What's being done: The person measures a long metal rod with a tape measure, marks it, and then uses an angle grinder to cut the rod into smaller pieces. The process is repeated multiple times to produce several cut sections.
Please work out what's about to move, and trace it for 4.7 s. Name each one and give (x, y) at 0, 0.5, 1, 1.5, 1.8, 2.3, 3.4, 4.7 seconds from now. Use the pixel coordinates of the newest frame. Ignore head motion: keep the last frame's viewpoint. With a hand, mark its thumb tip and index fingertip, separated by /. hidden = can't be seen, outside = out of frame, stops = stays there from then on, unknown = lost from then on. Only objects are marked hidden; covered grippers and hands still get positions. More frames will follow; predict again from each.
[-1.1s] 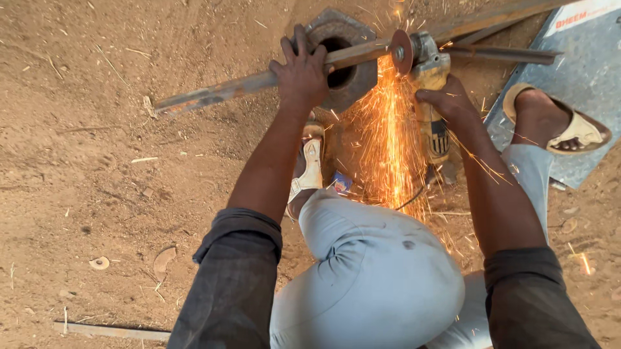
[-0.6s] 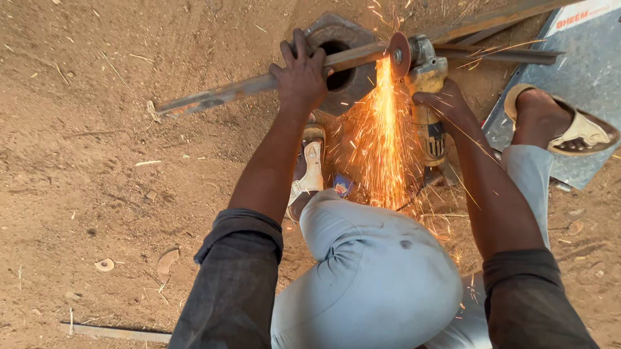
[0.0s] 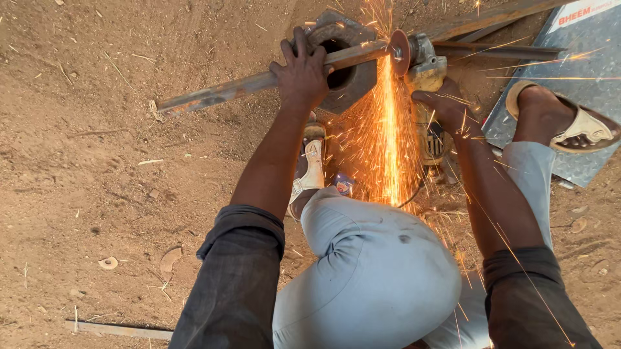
yellow angle grinder: (428, 93) (427, 98) (427, 100) (425, 113) (439, 108) (432, 100) (432, 87) (436, 84)
right hand: (417, 94)/(415, 79) (416, 102)/(415, 93) (414, 99)/(416, 87) (416, 117)/(418, 107) (427, 112)/(429, 100) (419, 106)/(421, 93) (420, 93)/(420, 84) (423, 87)/(422, 80)

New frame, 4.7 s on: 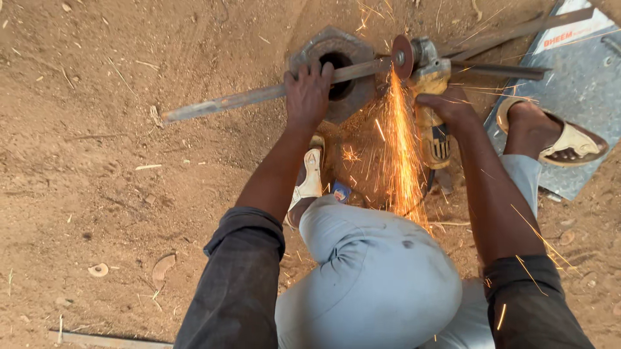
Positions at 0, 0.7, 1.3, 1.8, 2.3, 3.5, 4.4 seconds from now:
yellow angle grinder: (431, 97) (430, 95) (426, 107) (422, 108) (414, 126) (422, 125) (416, 130)
long metal rod: (367, 68) (364, 68) (366, 71) (367, 72) (370, 71) (365, 81) (366, 84)
left hand: (321, 79)/(324, 72) (321, 78)/(323, 70) (321, 79)/(325, 72) (322, 78)/(327, 69) (321, 74)/(325, 66) (329, 86)/(328, 69) (335, 89)/(330, 75)
right hand: (418, 100)/(417, 92) (416, 100)/(417, 89) (415, 107)/(415, 101) (409, 111)/(412, 101) (404, 122)/(405, 116) (412, 130)/(416, 118) (405, 137)/(409, 126)

